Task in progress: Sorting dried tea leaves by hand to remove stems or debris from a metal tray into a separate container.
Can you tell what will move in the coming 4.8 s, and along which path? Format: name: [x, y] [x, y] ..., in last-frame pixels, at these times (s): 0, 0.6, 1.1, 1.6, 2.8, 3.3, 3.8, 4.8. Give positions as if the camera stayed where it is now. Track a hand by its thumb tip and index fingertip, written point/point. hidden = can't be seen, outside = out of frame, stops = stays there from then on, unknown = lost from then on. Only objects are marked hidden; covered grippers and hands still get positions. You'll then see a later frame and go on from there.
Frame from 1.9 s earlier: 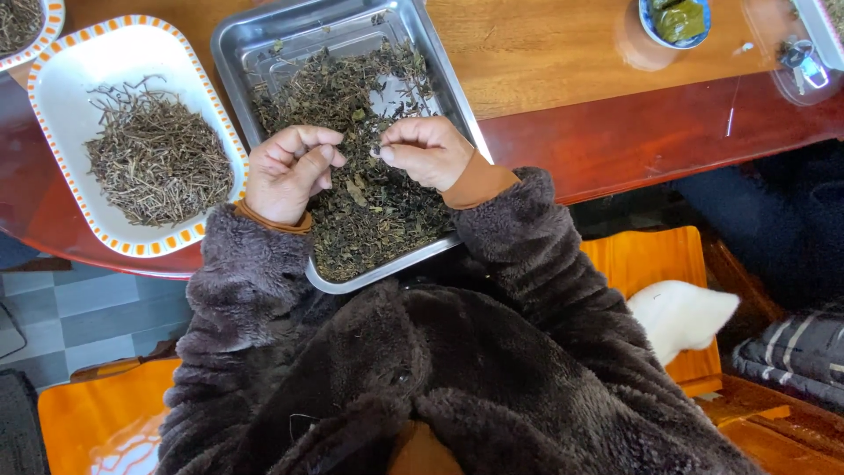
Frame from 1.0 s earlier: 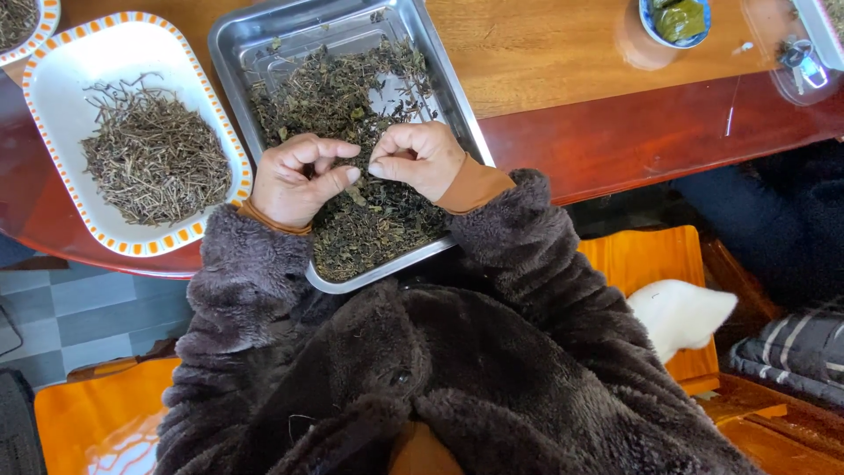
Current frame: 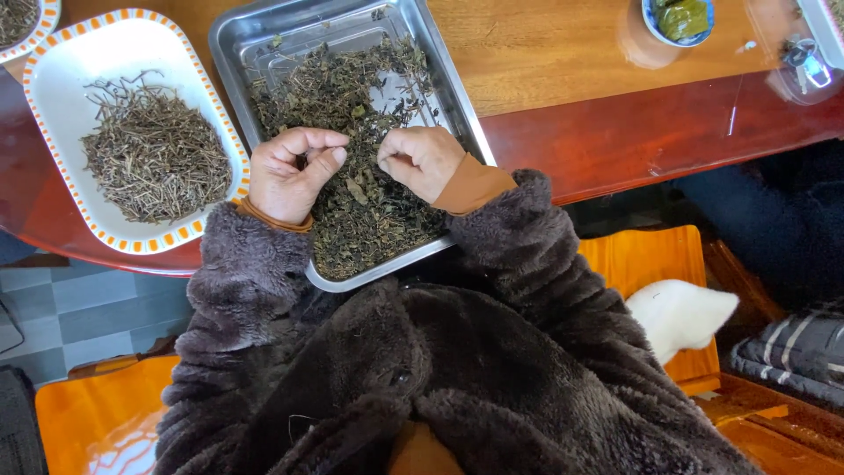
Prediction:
left hand: [347, 148]/[342, 136] [356, 160]/[350, 144] [361, 169]/[356, 153] [362, 167]/[353, 159] [320, 134]/[309, 133] [304, 128]/[321, 116] [310, 133]/[323, 121] [312, 132]/[325, 121]
right hand: [382, 162]/[383, 165] [368, 167]/[368, 165] [367, 168]/[365, 162] [360, 175]/[362, 170] [468, 159]/[469, 149] [427, 112]/[417, 114] [420, 143]/[419, 145] [424, 129]/[414, 135]

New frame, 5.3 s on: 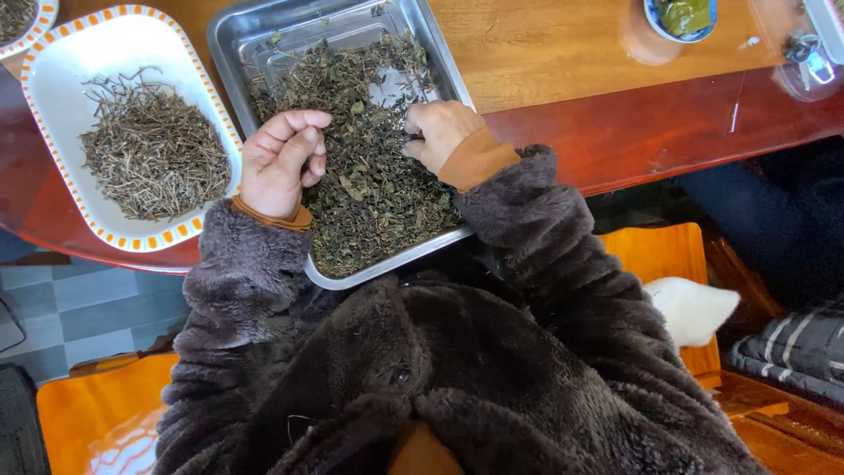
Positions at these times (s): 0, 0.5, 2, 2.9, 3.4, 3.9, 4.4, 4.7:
left hand: [313, 131]/[324, 120] [313, 131]/[325, 120] [315, 134]/[326, 123] [368, 149]/[366, 145] [385, 134]/[380, 136] [369, 121]/[369, 128] [364, 130]/[362, 139] [347, 117]/[351, 122]
right hand: [407, 146]/[413, 135] [409, 140]/[413, 135] [369, 156]/[365, 155] [377, 125]/[382, 137] [379, 115]/[379, 127] [377, 111]/[373, 125] [366, 125]/[368, 125] [401, 96]/[406, 95]

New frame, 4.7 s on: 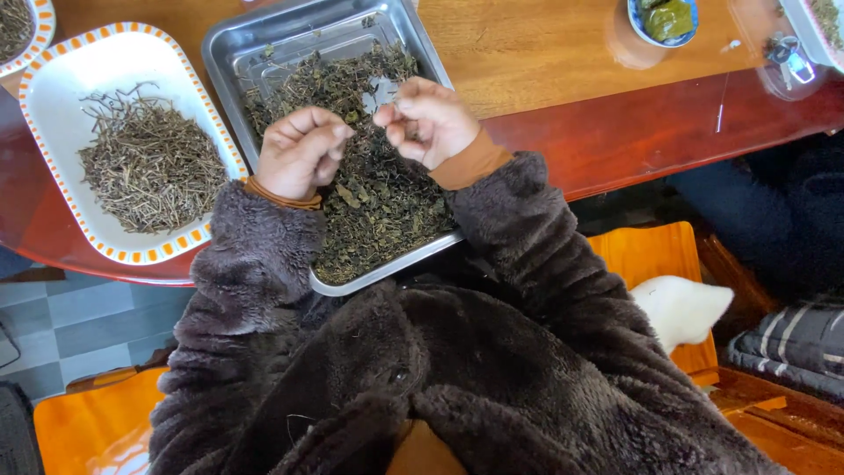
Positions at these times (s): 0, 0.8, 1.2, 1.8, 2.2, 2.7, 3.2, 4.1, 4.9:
left hand: [343, 126]/[347, 131] [327, 128]/[329, 119] [327, 119]/[333, 112] [312, 104]/[326, 117] [314, 115]/[323, 122] [316, 117]/[321, 125] [356, 178]/[352, 172] [361, 204]/[359, 204] [329, 153]/[336, 150]
right hand: [395, 105]/[400, 103] [410, 148]/[397, 148] [357, 151]/[352, 141] [352, 178]/[346, 175] [360, 152]/[359, 161] [358, 166]/[358, 168] [380, 110]/[393, 135] [386, 109]/[381, 127] [387, 124]/[375, 119]

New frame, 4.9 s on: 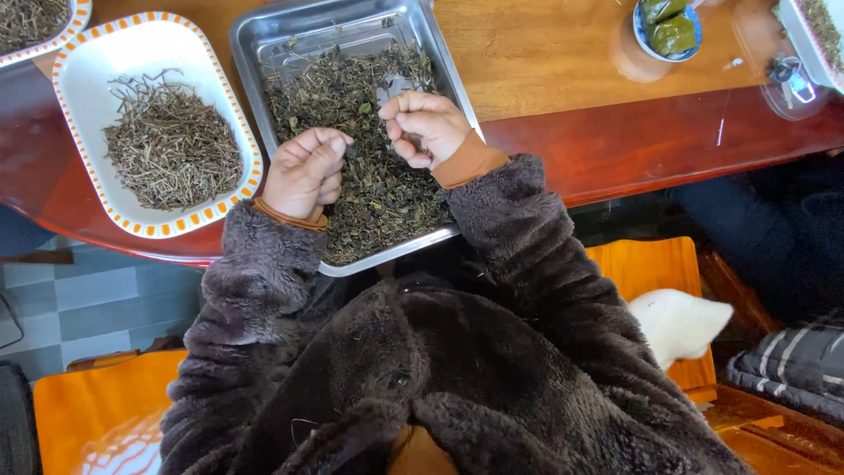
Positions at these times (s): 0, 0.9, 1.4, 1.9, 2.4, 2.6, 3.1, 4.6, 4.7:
left hand: [340, 140]/[347, 139] [328, 134]/[330, 130] [335, 121]/[339, 117] [379, 164]/[369, 158] [386, 170]/[377, 158] [364, 152]/[370, 147] [382, 171]/[373, 162] [357, 133]/[357, 136] [358, 133]/[356, 137]
right hand: [396, 117]/[385, 111] [379, 150]/[380, 157] [400, 122]/[404, 133] [378, 148]/[384, 141] [386, 121]/[386, 124] [393, 116]/[391, 122] [385, 141]/[390, 146] [396, 113]/[400, 124] [396, 120]/[399, 124]

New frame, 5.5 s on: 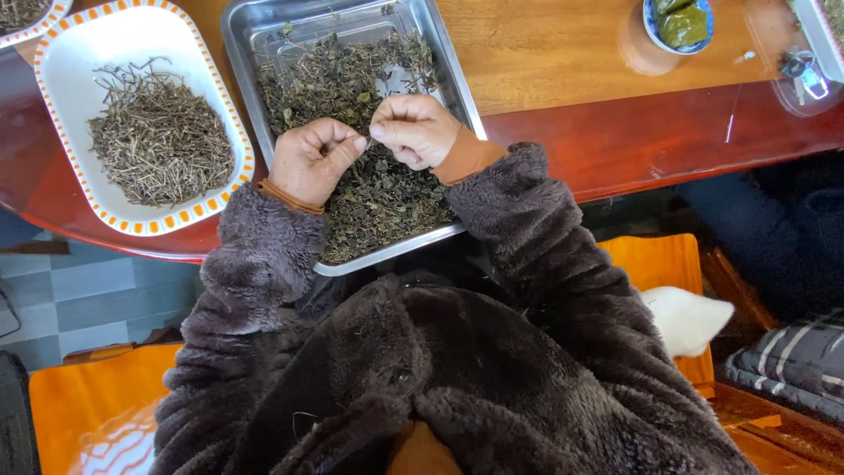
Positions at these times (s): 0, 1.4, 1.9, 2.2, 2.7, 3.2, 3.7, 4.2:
left hand: [366, 136]/[364, 143] [340, 111]/[347, 102] [330, 100]/[338, 89] [337, 107]/[344, 100] [346, 131]/[344, 120] [351, 141]/[350, 138] [344, 112]/[349, 108] [340, 111]/[338, 106]
right hand: [374, 127]/[378, 133] [412, 88]/[402, 97] [376, 137]/[370, 139] [371, 147]/[368, 143] [382, 120]/[378, 112] [378, 122]/[369, 109] [374, 125]/[365, 117] [372, 127]/[365, 124]

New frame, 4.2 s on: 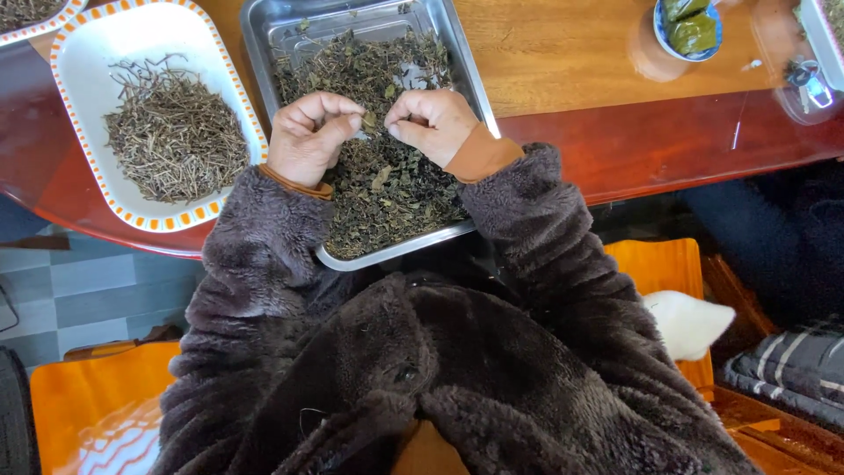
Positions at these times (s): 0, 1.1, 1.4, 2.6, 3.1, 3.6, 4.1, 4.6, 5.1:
left hand: [360, 110]/[358, 105] [289, 86]/[294, 82] [281, 83]/[296, 88] [379, 149]/[383, 152] [385, 146]/[385, 150] [380, 126]/[382, 127] [377, 124]/[371, 137] [384, 140]/[383, 140] [385, 158]/[390, 158]
right hand: [391, 127]/[385, 124] [350, 136]/[348, 140] [344, 145]/[348, 148] [434, 91]/[435, 110] [435, 91]/[428, 109] [401, 125]/[396, 122] [422, 93]/[423, 109] [430, 93]/[431, 99] [452, 69]/[413, 100]

